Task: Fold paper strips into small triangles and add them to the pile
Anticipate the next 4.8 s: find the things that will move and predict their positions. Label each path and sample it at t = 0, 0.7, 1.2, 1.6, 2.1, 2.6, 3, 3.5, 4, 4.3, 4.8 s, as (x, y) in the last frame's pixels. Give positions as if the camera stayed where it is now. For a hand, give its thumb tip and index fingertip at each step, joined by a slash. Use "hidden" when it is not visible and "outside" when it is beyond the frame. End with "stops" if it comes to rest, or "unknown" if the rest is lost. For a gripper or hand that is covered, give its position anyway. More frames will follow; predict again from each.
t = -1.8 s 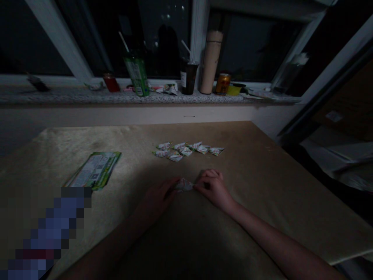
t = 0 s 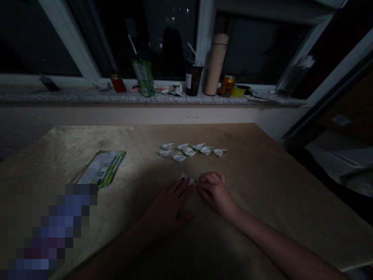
left hand: (192, 215)/(196, 186) (194, 219)/(197, 187) (195, 217)/(195, 187) (195, 217)/(196, 188) (195, 217)/(197, 187) (195, 218)/(196, 188) (195, 217)/(196, 188) (195, 218)/(195, 188) (193, 214)/(194, 189) (174, 187)/(174, 178) (169, 184)/(169, 181)
right hand: (198, 189)/(194, 187) (200, 191)/(194, 188) (195, 193)/(191, 183) (197, 192)/(193, 184) (199, 191)/(194, 188) (200, 189)/(197, 190) (200, 190)/(196, 191) (201, 188)/(198, 190) (195, 190)/(186, 179) (194, 195)/(186, 188) unknown

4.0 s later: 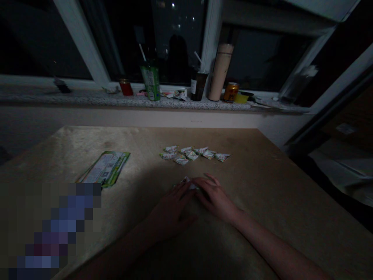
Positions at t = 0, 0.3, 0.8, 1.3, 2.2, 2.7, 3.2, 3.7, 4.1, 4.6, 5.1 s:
left hand: (195, 219)/(197, 192) (177, 190)/(177, 181) (172, 186)/(172, 184) (172, 187)/(172, 184) (175, 187)/(175, 185) (168, 197)/(180, 192) (186, 209)/(190, 199) (190, 221)/(190, 202) (187, 214)/(186, 202) (170, 190)/(175, 190) (172, 203)/(176, 194)
right hand: (197, 194)/(189, 183) (196, 199)/(188, 192) unknown

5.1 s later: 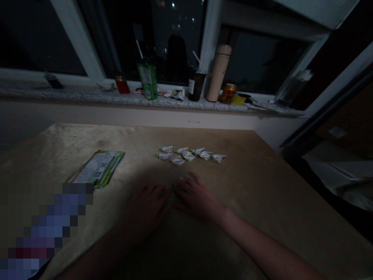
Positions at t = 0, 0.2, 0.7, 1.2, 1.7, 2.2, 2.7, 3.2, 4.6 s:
left hand: (167, 204)/(171, 195) (166, 206)/(171, 192) (166, 208)/(172, 193) (170, 206)/(173, 193) (171, 200)/(174, 193) (173, 195)/(175, 189) (185, 189)/(188, 183) stops
right hand: (173, 207)/(173, 189) (172, 207)/(172, 188) (174, 206)/(173, 188) (177, 204)/(173, 186) (191, 190)/(194, 190) (190, 189)/(194, 193) (191, 189)/(191, 191) (191, 185)/(190, 186) (188, 187)/(185, 180)

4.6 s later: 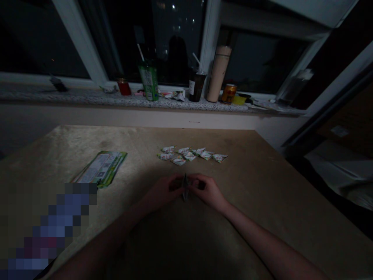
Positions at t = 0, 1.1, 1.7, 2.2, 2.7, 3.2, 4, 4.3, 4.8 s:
left hand: (185, 190)/(188, 181) (175, 195)/(188, 188) (182, 201)/(188, 189) (183, 200)/(186, 182) (181, 194)/(184, 182) (181, 189)/(181, 194) (183, 187)/(180, 197) (184, 194)/(179, 199) (187, 197)/(183, 200)
right hand: (189, 187)/(186, 180) (192, 195)/(181, 192) (187, 195)/(186, 188) (185, 198)/(193, 189) (186, 197)/(190, 193) (184, 196)/(185, 193) (188, 186)/(190, 190) (187, 185)/(190, 191) (185, 180)/(185, 188)

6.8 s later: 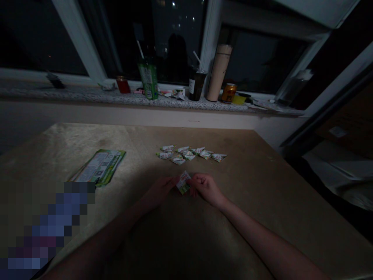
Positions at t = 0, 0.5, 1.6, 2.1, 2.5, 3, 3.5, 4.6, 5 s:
left hand: (181, 177)/(181, 192) (183, 182)/(187, 178) (181, 193)/(186, 188) (182, 191)/(185, 190) (182, 192)/(186, 188) (181, 186)/(183, 184) (183, 189)/(183, 185) (179, 181)/(176, 183) (180, 180)/(175, 183)
right hand: (188, 180)/(192, 189) (190, 180)/(188, 173) (187, 196)/(185, 189) (187, 194)/(186, 191) (187, 188)/(186, 190) (190, 189)/(194, 186) (190, 186)/(193, 187) (191, 181)/(192, 183) (189, 179)/(190, 182)

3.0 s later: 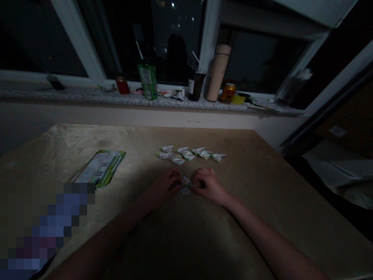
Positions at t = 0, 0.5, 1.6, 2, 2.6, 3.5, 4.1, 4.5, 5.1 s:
left hand: (181, 186)/(183, 184) (182, 189)/(183, 185) (179, 181)/(176, 183) (180, 181)/(175, 183) (178, 180)/(176, 181) (198, 215)/(190, 189) (197, 212)/(187, 186) stops
right hand: (190, 189)/(194, 186) (189, 187)/(193, 187) (190, 181)/(192, 183) (189, 179)/(190, 182) (188, 179)/(191, 180) (188, 178)/(189, 181) (188, 177)/(189, 181) (188, 178)/(190, 181) (193, 182)/(195, 183)

